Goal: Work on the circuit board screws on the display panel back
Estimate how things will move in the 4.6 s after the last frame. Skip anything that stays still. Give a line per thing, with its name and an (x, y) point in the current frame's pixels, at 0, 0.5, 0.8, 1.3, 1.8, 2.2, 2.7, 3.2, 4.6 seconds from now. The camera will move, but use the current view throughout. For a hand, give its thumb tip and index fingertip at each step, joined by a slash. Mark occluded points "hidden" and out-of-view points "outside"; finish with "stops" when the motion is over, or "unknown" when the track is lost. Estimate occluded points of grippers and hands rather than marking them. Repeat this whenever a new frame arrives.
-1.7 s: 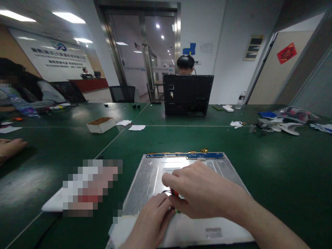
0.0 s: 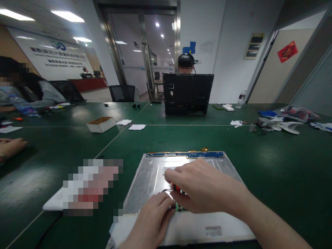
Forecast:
orange and black screwdriver: (176, 188) (190, 171) (205, 151) (220, 155) (222, 154) (223, 152) (223, 152) (228, 150) (220, 160)
left hand: (170, 209)/(177, 208) (171, 211)/(176, 209) (166, 189)/(172, 188) (177, 174)/(178, 173) (177, 172)/(179, 175) (203, 176)/(205, 179) (207, 180)/(208, 181) stops
right hand: (177, 191)/(175, 188) (190, 172)/(189, 168) (207, 154)/(210, 151) (218, 154)/(222, 154) (221, 154)/(225, 154) (224, 152)/(227, 152) (224, 152)/(228, 151) (226, 149)/(228, 149) (218, 154)/(217, 145)

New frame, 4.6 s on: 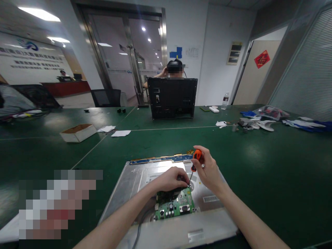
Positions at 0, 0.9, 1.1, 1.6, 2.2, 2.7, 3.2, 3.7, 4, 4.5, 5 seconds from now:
right hand: (193, 158)/(193, 150) (188, 165)/(188, 150) (188, 165)/(189, 150) (186, 166)/(188, 151) (190, 165)/(189, 150) (188, 164)/(189, 152) (190, 166)/(190, 151) (190, 166)/(189, 152) (190, 165)/(189, 152) (190, 167)/(188, 152) (188, 166)/(189, 153)

